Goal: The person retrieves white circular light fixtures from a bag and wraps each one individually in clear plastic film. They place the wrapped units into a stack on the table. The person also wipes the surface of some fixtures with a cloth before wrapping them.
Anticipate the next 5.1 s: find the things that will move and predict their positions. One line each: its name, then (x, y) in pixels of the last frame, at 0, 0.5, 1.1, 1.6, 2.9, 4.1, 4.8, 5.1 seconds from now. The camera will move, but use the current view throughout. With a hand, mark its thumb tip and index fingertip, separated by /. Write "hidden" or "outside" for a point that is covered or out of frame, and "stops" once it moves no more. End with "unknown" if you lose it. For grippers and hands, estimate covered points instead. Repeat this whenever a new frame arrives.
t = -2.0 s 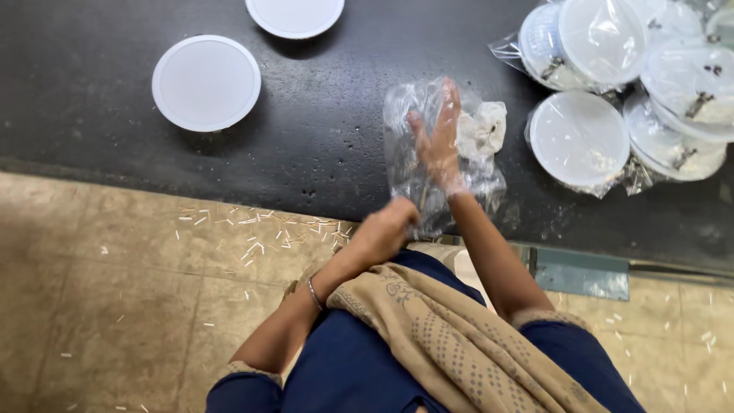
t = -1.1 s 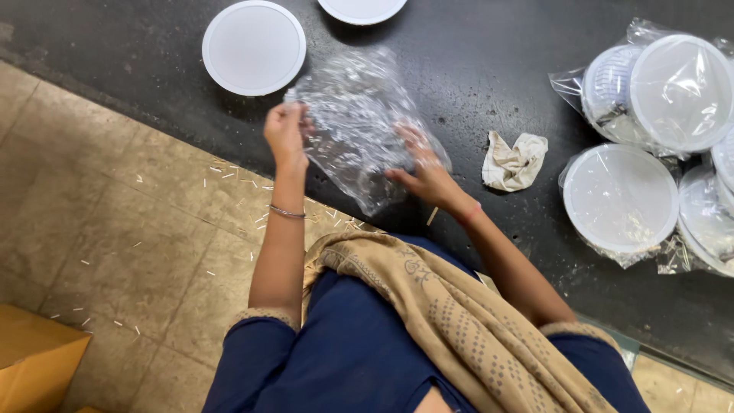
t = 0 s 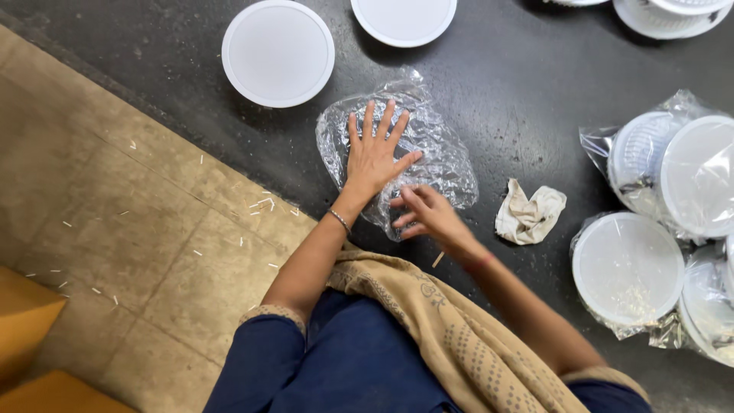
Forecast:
white round light fixture: (404, 9) (404, 9) outside (555, 218) (449, 156) (467, 251) (476, 260) (476, 262)
clear plastic bag: (397, 155) (400, 159) (378, 149) (386, 149) (451, 168) (490, 238) (489, 244) (495, 252)
left hand: (419, 156)/(405, 113) (426, 151)/(407, 110) (411, 210)/(432, 178) (434, 172)/(436, 147) (401, 194)/(436, 166) (484, 206)/(480, 192) (476, 201)/(474, 192) (473, 197)/(471, 188)
right hand: (406, 193)/(399, 191) (453, 104)/(445, 97) (470, 8)/(461, 1) (627, 198)/(613, 202) (489, 169)/(484, 162) (487, 233)/(483, 213) (492, 227)/(490, 218) (485, 255)/(497, 241)

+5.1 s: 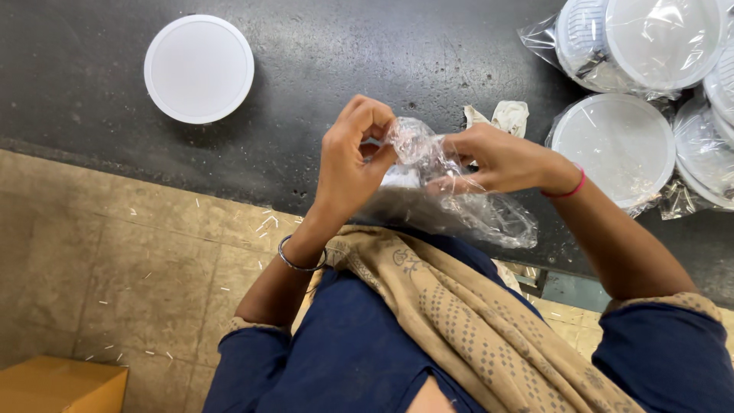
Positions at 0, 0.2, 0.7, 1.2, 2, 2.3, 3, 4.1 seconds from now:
white round light fixture: (407, 197) (407, 195) (417, 197) (402, 178) (410, 193) (416, 194) (492, 165) (627, 149)
white round light fixture: (198, 69) (198, 69) (198, 69) (198, 69) (198, 69) (198, 69) (198, 69) (255, 63)
clear plastic bag: (442, 186) (433, 184) (436, 188) (422, 166) (414, 185) (418, 189) (497, 165) (624, 156)
left hand: (398, 139)/(389, 130) (396, 138)/(388, 129) (404, 172)/(410, 149) (496, 216)/(455, 148) (409, 139)/(423, 142) (401, 162)/(421, 157) (451, 147)/(458, 101) (226, 74)/(207, 64)
right hand: (438, 193)/(449, 176) (432, 193)/(428, 172) (426, 169)/(427, 158) (432, 151)/(428, 132) (436, 147)/(430, 140) (439, 153)/(440, 147) (515, 204)/(534, 189) (532, 239)/(541, 232)

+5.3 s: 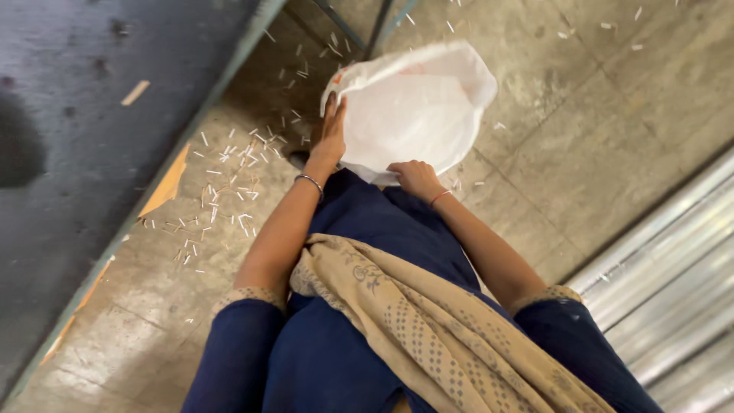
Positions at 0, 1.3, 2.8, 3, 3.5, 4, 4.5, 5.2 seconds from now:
white round light fixture: hidden outside outside outside outside outside (11, 72) (9, 71)
clear plastic bag: hidden hidden outside outside outside outside outside (25, 71)
white carrier bag with orange print: (409, 109) (401, 119) (123, 134) stops
left hand: (339, 125)/(351, 76) (314, 108)/(290, 39) outside outside outside outside outside (102, 122)/outside
right hand: (393, 172)/(384, 167) (378, 97)/(374, 88) outside outside (14, 119)/outside outside (81, 46)/(49, 20) (82, 44)/(87, 50)

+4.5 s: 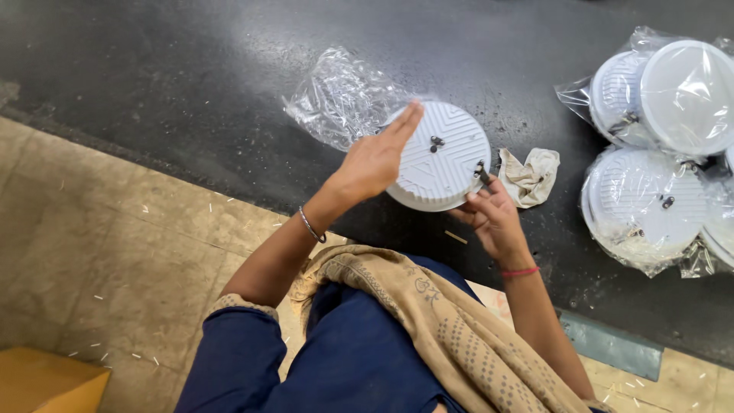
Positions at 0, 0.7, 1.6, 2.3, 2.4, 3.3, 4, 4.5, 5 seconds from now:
white round light fixture: (437, 155) (418, 131) (437, 177) (426, 221) (425, 220) (438, 225) (430, 219) (444, 225) (671, 111)
clear plastic bag: (350, 103) (421, 138) (434, 154) (439, 202) (440, 202) (448, 205) (432, 215) (445, 221) (662, 104)
left hand: (386, 155)/(413, 105) (468, 253)/(508, 200) (422, 155)/(425, 134) (439, 180)/(430, 170) (440, 180)/(430, 170) (468, 199)/(459, 181) (427, 184)/(443, 186) (448, 184)/(445, 173) (410, 149)/(409, 127)
right hand: (473, 195)/(474, 171) (455, 173)/(443, 165) (567, 143)/(564, 125) (454, 201)/(445, 181) (455, 200)/(445, 177) (446, 183)/(446, 163) (449, 177)/(450, 166) (460, 191)/(462, 185) (694, 149)/outside

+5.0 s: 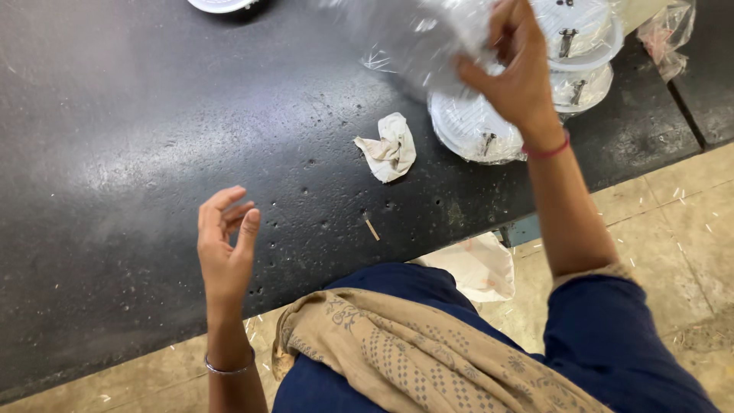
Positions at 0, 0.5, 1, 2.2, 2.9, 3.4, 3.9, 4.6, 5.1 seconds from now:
white round light fixture: (430, 40) outside (463, 11) stops
clear plastic bag: (422, 38) outside (463, 11) stops
white round light fixture: (222, 2) (222, 2) (222, 2) outside (197, 203) (162, 265) (73, 117) (128, 157) (128, 157)
white round light fixture: hidden hidden outside (253, 12) (246, 227) (208, 218) stops
white round light fixture: hidden hidden outside outside (297, 112) (327, 133) (200, 46) (216, 83) (216, 83)
white round light fixture: hidden hidden outside outside (324, 149) (294, 135) stops
crumpled off-white cloth: (388, 148) (388, 148) (388, 148) (388, 148) (388, 148) (388, 148) (388, 148) (388, 148) (289, 242)
left hand: (254, 211)/(241, 192) (245, 236)/(242, 227) (215, 80)/(193, 67) (206, 7)/outside (196, 255)/(176, 241) (151, 317)/(135, 297) (87, 122)/(88, 119) (103, 262)/(56, 253) (216, 331)/(149, 286)
right hand: (461, 62)/(499, 49) (461, 52)/(464, 43) (351, 6)/outside outside (355, 106)/(357, 111) (375, 103)/(377, 107) (209, 44)/(211, 50) (395, 155)/(395, 133) (304, 244)/(287, 223)

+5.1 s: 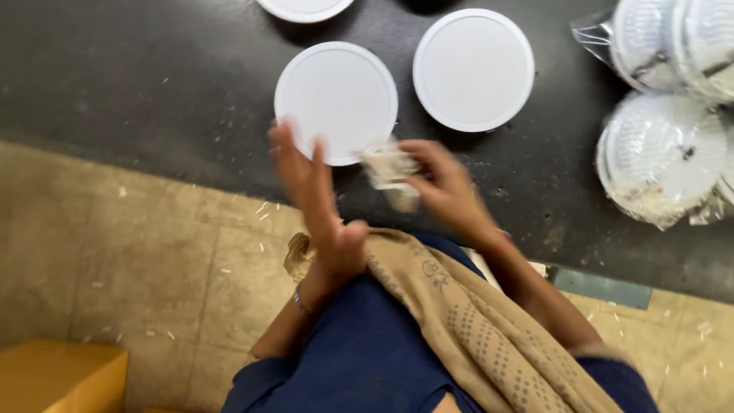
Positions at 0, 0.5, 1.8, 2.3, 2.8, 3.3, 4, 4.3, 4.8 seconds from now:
crumpled off-white cloth: (390, 170) (231, 251) (385, 93) (394, 136) (509, 74) (460, 25) (506, 33) (443, 114) (430, 50)
left hand: (346, 233)/(303, 150) (113, 336)/(91, 342) (303, 136)/(289, 110) (278, 115)/(256, 85) (433, 116)/(412, 75) (433, 117)/(414, 80) (435, 115)/(415, 79) (417, 101)/(413, 80) (420, 103)/(411, 77)
right hand: (408, 182)/(404, 152) (240, 250)/(222, 246) (392, 106)/(367, 89) (422, 144)/(396, 115) (490, 93)/(517, 63) (438, 53)/(461, 13) (465, 53)/(505, 21) (450, 126)/(436, 96) (450, 57)/(440, 21)

